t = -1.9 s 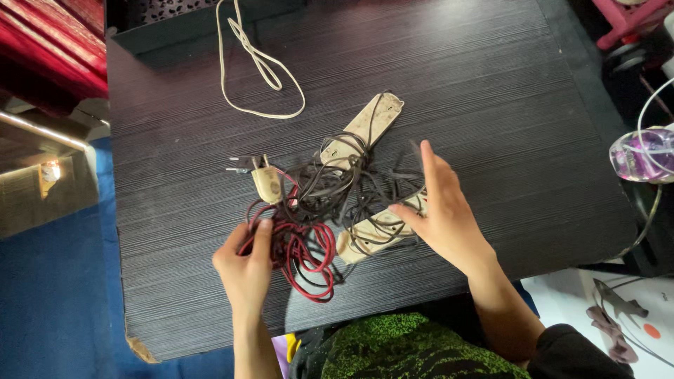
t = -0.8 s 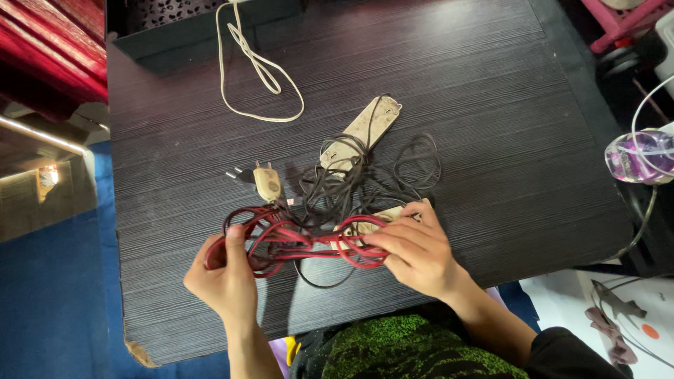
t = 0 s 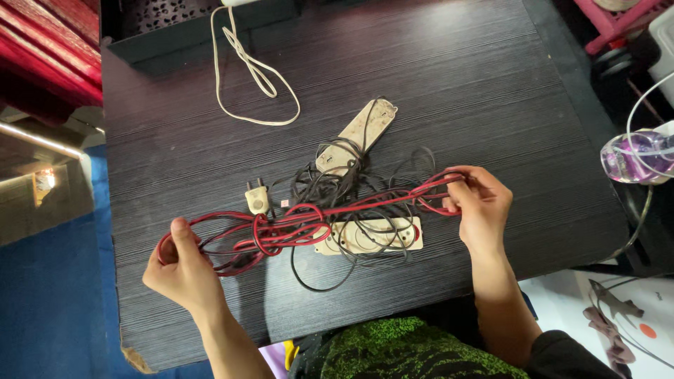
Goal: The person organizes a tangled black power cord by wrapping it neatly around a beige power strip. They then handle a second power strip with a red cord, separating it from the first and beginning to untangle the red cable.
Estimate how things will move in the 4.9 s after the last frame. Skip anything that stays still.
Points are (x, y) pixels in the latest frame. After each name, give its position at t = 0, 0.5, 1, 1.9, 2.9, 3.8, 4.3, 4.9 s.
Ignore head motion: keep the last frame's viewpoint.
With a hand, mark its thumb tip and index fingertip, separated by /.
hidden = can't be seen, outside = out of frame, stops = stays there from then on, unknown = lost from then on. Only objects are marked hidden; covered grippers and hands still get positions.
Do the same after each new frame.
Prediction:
beige three-socket power strip: (370, 236) (370, 236) (370, 236) (375, 234) (367, 240) (366, 239) (367, 267) (409, 243)
red and black power cord: (295, 225) (295, 224) (296, 214) (296, 214) (296, 214) (296, 214) (316, 213) (330, 228)
black power cord with beige plug: (337, 191) (337, 191) (337, 191) (350, 193) (342, 195) (345, 202) stops
left hand: (175, 221)/(198, 241) (210, 216)/(202, 214) (231, 218)/(209, 208) (358, 261)/(342, 218) (349, 257)/(339, 215) (362, 260)/(328, 212) (345, 279)/(306, 234) (387, 269)/(365, 230)
right hand: (452, 182)/(450, 173) (453, 174)/(450, 169) (462, 176)/(453, 173) (381, 260)/(378, 248) (402, 237)/(399, 229) (401, 233)/(402, 224) (400, 264)/(409, 204) (394, 260)/(398, 220)

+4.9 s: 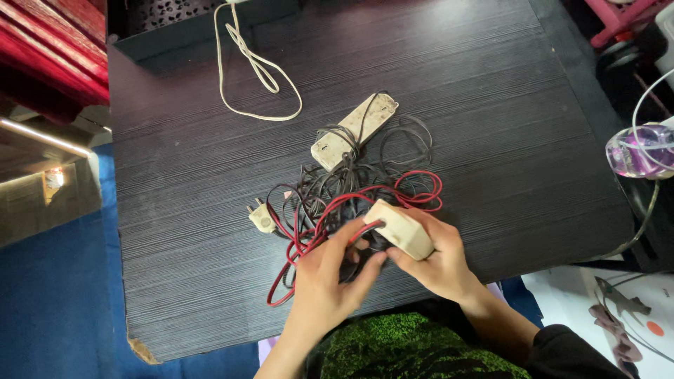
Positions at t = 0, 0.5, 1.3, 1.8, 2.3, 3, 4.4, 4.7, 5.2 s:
beige three-socket power strip: (399, 228) (451, 220) (524, 181) (496, 195) (513, 192) (538, 183) (590, 160) (559, 172) (413, 235)
red and black power cord: (326, 219) (351, 204) (358, 194) (364, 194) (354, 192) (326, 230) (139, 252) (176, 252) (328, 236)
left hand: (381, 259)/(359, 219) (373, 240)/(371, 230) (352, 238)/(355, 215) (362, 244)/(365, 225) (360, 244)/(352, 224) (289, 229)/(299, 219) (40, 278)/(80, 266) (98, 260)/(131, 266) (276, 247)/(290, 226)
right hand: (389, 251)/(394, 212) (444, 228)/(435, 199) (549, 182)/(503, 157) (537, 183)/(475, 160) (560, 187)/(492, 165) (584, 184)/(513, 163) (618, 171)/(561, 147) (573, 184)/(525, 164) (408, 255)/(390, 204)

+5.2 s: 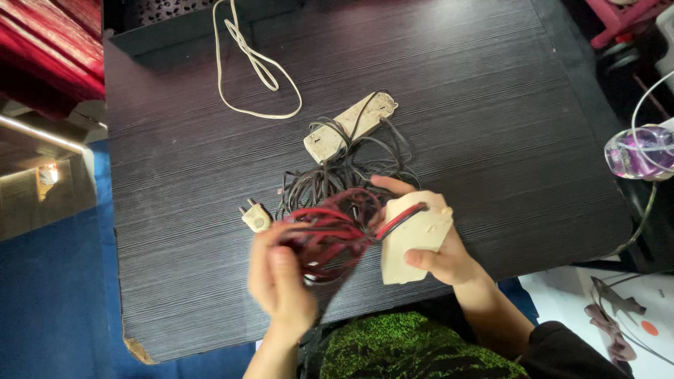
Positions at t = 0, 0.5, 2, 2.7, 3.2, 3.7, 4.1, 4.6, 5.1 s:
beige three-socket power strip: (414, 236) (406, 238) (544, 179) (577, 159) (580, 163) (467, 187) (383, 210) (376, 222) (384, 218)
red and black power cord: (329, 236) (346, 244) (285, 224) (262, 222) (272, 212) (293, 188) (296, 201) (277, 202) (358, 228)
left hand: (278, 246)/(291, 226) (329, 248)/(342, 233) (202, 239)/(203, 236) (100, 262)/(109, 258) (68, 254)/(84, 264) (287, 210)/(265, 185) (301, 219)/(273, 213) (284, 217)/(255, 216) (383, 257)/(387, 243)
right hand: (409, 255)/(392, 204) (400, 254)/(385, 208) (568, 178)/(516, 163) (612, 155)/(590, 130) (624, 153)/(620, 130) (452, 194)/(459, 157) (376, 229)/(380, 193) (373, 235)/(385, 185) (384, 239)/(403, 195)

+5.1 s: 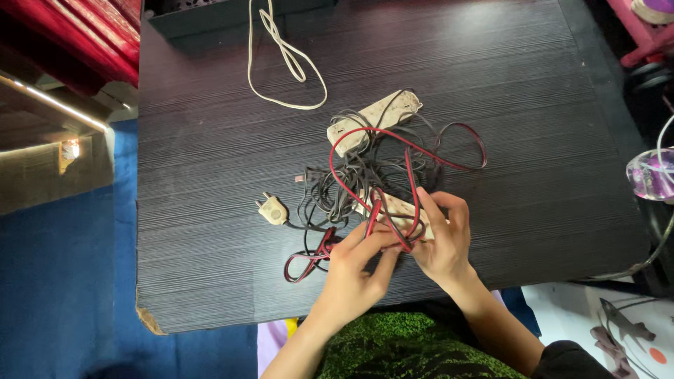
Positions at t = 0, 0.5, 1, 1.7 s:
beige three-socket power strip: (398, 215) (396, 204) (408, 217) (413, 243)
red and black power cord: (374, 219) (365, 220) (339, 229) (286, 228)
left hand: (397, 248)/(402, 235) (357, 237)/(347, 238) (258, 217)/(275, 232) (60, 244)/(87, 229)
right hand: (397, 234)/(420, 191) (411, 202)/(418, 197) (430, 191)/(446, 195) (536, 170)/(543, 186)

